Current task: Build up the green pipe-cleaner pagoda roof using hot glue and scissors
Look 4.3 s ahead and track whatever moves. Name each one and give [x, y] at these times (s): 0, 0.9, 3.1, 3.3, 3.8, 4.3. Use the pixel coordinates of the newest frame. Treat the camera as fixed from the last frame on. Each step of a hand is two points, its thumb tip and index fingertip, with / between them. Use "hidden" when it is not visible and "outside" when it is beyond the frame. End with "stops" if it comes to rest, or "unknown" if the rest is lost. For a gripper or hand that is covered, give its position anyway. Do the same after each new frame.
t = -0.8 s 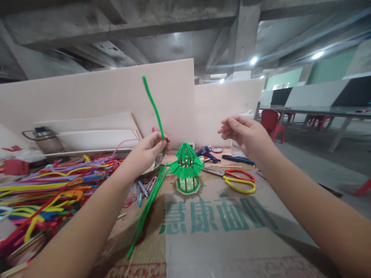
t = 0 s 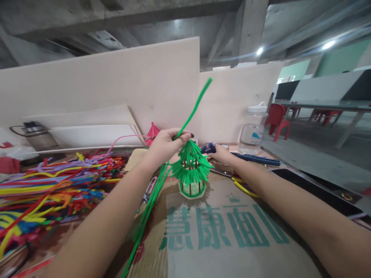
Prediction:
green pipe cleaner: [194, 110] [185, 105] [141, 94] [181, 112] [197, 126] [198, 120]
blue hot glue gun: [208, 150] [236, 138] [229, 149] [234, 142] [235, 145] [238, 143]
green pipe-cleaner pagoda: [191, 170] [183, 176] [179, 174] [181, 174] [181, 174] [188, 178]
left hand: [193, 134]/[192, 137] [184, 138]/[182, 143] [165, 121]/[166, 130] [181, 132]/[177, 138] [184, 144]/[175, 147] [186, 143]/[184, 150]
right hand: [206, 153]/[207, 150] [226, 143]/[226, 145] [220, 153]/[219, 153] [223, 147]/[221, 150] [222, 151]/[220, 155] [224, 151]/[220, 154]

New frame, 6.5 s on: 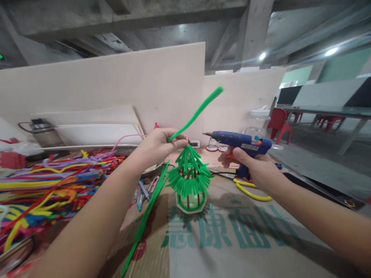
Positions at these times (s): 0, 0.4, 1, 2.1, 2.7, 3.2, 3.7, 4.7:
green pipe cleaner: [194, 117] [187, 121] [223, 186] [216, 136] [212, 145] [215, 166] [115, 89] [198, 139]
blue hot glue gun: [241, 144] [233, 154] [232, 155] [232, 156] [248, 141] [243, 147] [243, 147] [237, 164]
green pipe-cleaner pagoda: [190, 178] [197, 178] [197, 183] [197, 182] [193, 185] stops
left hand: [190, 143]/[189, 145] [196, 143]/[196, 144] [183, 167]/[193, 164] [194, 149]/[197, 145] [192, 153]/[184, 148] [179, 158]/[183, 159] [158, 123]/[153, 136] [192, 144]/[189, 147]
right hand: [230, 150]/[224, 157] [217, 163]/[211, 159] [217, 164]/[211, 163] [218, 166]/[212, 162] [234, 152]/[228, 163] [229, 156]/[224, 165] [229, 154]/[222, 160] [222, 175]/[233, 184]

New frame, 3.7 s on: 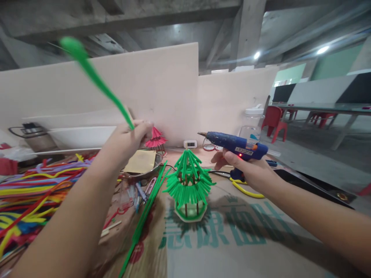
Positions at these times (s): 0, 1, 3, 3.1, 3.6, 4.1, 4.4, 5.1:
green pipe cleaner: [107, 91] [193, 140] [203, 155] [203, 156] [201, 155] [199, 151] stops
blue hot glue gun: [237, 146] [231, 163] [225, 167] [225, 167] [221, 170] [223, 168] [222, 168] [221, 171]
green pipe-cleaner pagoda: [189, 185] [188, 184] [183, 183] stops
left hand: [153, 125]/[148, 138] [187, 144]/[184, 147] [186, 146]/[184, 150] [185, 146]/[184, 150] [184, 144]/[181, 147] stops
right hand: [224, 153]/[217, 159] [216, 175]/[227, 183] [208, 180]/[209, 170] [208, 177]/[211, 172] [207, 186]/[207, 178] [210, 181]/[215, 174] [209, 181]/[208, 171] [207, 184]/[217, 183]

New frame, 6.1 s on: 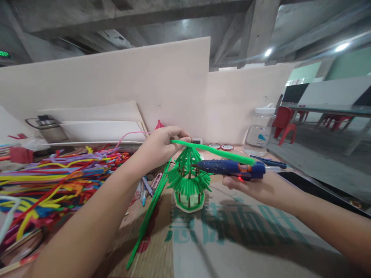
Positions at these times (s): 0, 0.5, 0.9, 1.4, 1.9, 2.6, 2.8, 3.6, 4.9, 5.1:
green pipe cleaner: [210, 149] [212, 154] [216, 159] [218, 164] [219, 165] [215, 160] [214, 159] [215, 159] [214, 155] [214, 155]
blue hot glue gun: [231, 168] [231, 168] [235, 166] [240, 164] [243, 164] [240, 164] [241, 164] [235, 167] [232, 172] [232, 172]
right hand: [217, 180]/[222, 173] [218, 179]/[218, 168] [218, 179]/[219, 167] [219, 176]/[222, 165] [221, 175]/[224, 162] [221, 174]/[224, 168] [220, 174]/[225, 162] [219, 179]/[221, 168] [219, 184]/[230, 182] [218, 182]/[232, 182]

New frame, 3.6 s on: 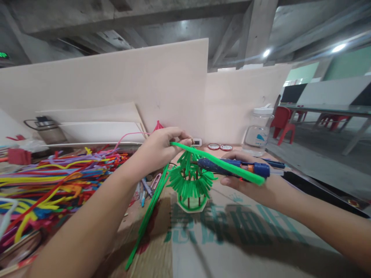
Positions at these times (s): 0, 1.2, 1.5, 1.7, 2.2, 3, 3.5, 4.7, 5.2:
green pipe cleaner: [213, 159] [213, 155] [213, 155] [213, 155] [211, 152] [200, 131] [229, 155] [207, 157] [214, 156]
blue hot glue gun: [233, 167] [230, 172] [230, 173] [230, 171] [233, 166] [209, 148] stops
left hand: [193, 143]/[191, 146] [191, 143]/[190, 146] [192, 143]/[190, 146] [192, 142]/[190, 146] [190, 143]/[188, 146] [185, 133]/[179, 134] [189, 143]/[195, 144] [195, 153]/[197, 157] [186, 145]/[188, 149]
right hand: [218, 179]/[219, 168] [218, 184]/[228, 183] [217, 182]/[230, 182] [217, 183]/[224, 178] [228, 173]/[226, 170] [205, 154]/[206, 152] [228, 124]/[223, 131] [223, 158]/[213, 159] [231, 159]/[224, 165]

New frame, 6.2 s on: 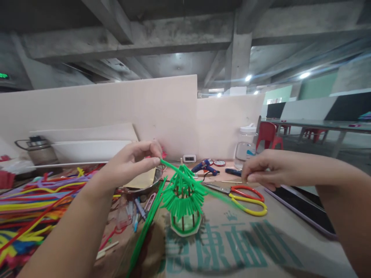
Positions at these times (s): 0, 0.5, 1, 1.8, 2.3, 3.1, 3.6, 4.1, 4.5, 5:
green pipe cleaner: [200, 186] [198, 197] [201, 204] [208, 218] [208, 214] [201, 211] [199, 216] stops
left hand: [163, 160]/[158, 167] [183, 178]/[180, 183] [182, 159]/[182, 158] [191, 163]/[188, 167] [190, 164]/[188, 168] [192, 169]/[188, 168] [192, 168]/[187, 169] [193, 175]/[187, 168] [194, 169]/[187, 170] [193, 184]/[189, 168]
right hand: [244, 178]/[250, 186] [197, 199]/[204, 208] [196, 192]/[200, 200] [198, 193]/[205, 201] [197, 191]/[204, 198] [196, 200]/[202, 206] [194, 199]/[203, 212] [195, 198]/[203, 211] [194, 200]/[201, 211] [194, 199]/[199, 209]

